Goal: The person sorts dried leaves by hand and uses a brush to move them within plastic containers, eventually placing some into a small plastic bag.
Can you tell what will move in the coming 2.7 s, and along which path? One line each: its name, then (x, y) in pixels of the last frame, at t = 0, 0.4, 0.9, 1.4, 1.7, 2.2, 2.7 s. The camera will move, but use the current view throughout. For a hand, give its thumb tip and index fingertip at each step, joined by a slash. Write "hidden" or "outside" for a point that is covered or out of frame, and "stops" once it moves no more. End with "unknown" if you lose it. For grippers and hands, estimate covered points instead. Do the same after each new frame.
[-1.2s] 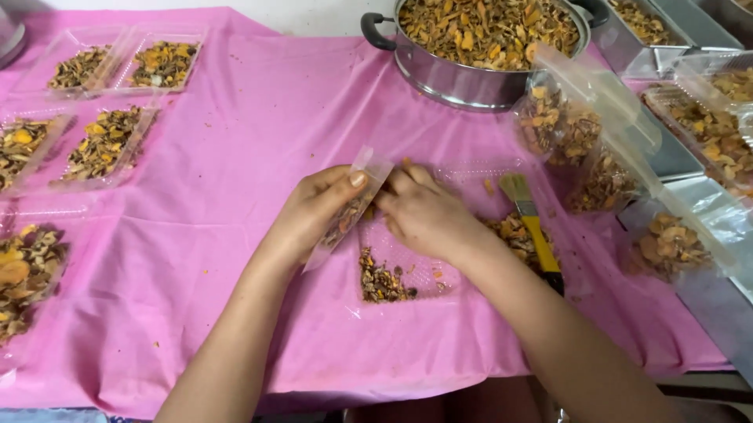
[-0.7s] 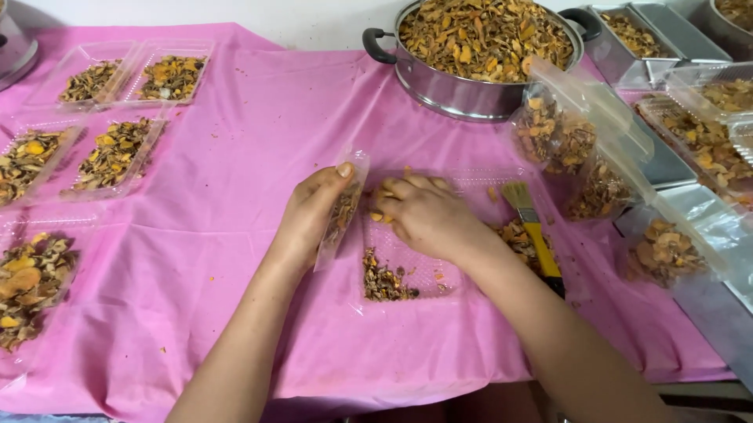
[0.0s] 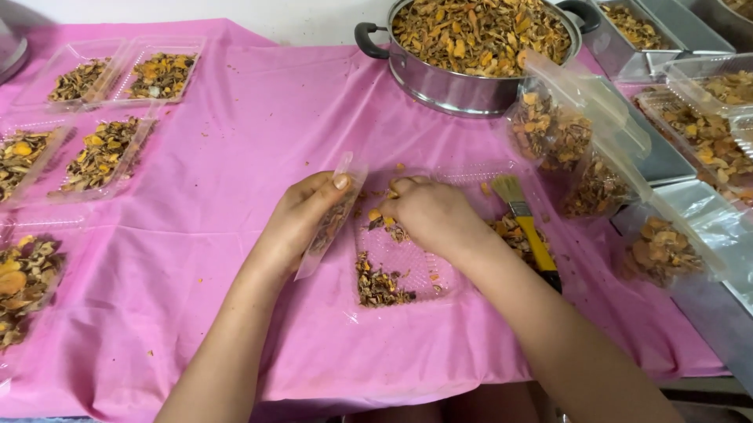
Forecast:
small clear plastic bag of dried leaves: (331, 219) (365, 191) (366, 193) (373, 198) (376, 197) (363, 190) (351, 194)
pinch of dried leaves: (392, 193) (407, 170) (393, 172) (384, 184) hidden hidden hidden
left hand: (349, 178)/(358, 185) (378, 225)/(354, 164) (385, 219)/(358, 169) (387, 227)/(366, 173) (391, 230)/(367, 169) (388, 219)/(351, 156) (377, 209)/(346, 153)
right hand: (403, 214)/(387, 214) (409, 183)/(393, 162) (387, 185)/(381, 153) (400, 195)/(386, 155) (396, 183)/(388, 167) (418, 185)/(385, 147) (414, 193)/(383, 149)

